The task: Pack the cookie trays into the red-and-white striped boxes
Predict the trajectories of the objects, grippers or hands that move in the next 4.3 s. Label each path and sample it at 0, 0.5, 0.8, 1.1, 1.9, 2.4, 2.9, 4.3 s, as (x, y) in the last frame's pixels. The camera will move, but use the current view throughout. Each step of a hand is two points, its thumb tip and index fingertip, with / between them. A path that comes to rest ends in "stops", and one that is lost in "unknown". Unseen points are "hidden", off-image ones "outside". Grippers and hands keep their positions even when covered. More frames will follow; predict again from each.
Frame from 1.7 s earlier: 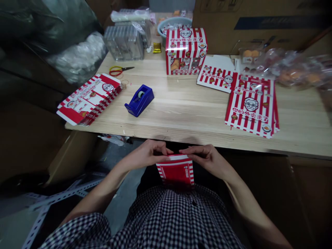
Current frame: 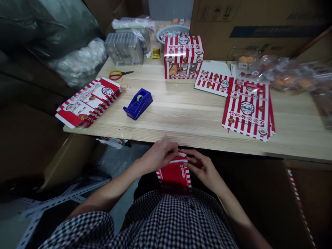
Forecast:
left hand: (180, 153)/(175, 158) (184, 154)/(178, 156) (185, 157)/(182, 159) (175, 168)/(183, 155) (160, 162)/(170, 157) (160, 166)/(169, 158) (159, 168)/(167, 158) (163, 166)/(168, 163)
right hand: (185, 164)/(182, 153) (186, 165)/(184, 154) (188, 166)/(185, 156) (194, 167)/(190, 160) (183, 164)/(173, 158) (181, 163)/(172, 159) (175, 165)/(169, 164) (184, 167)/(176, 163)

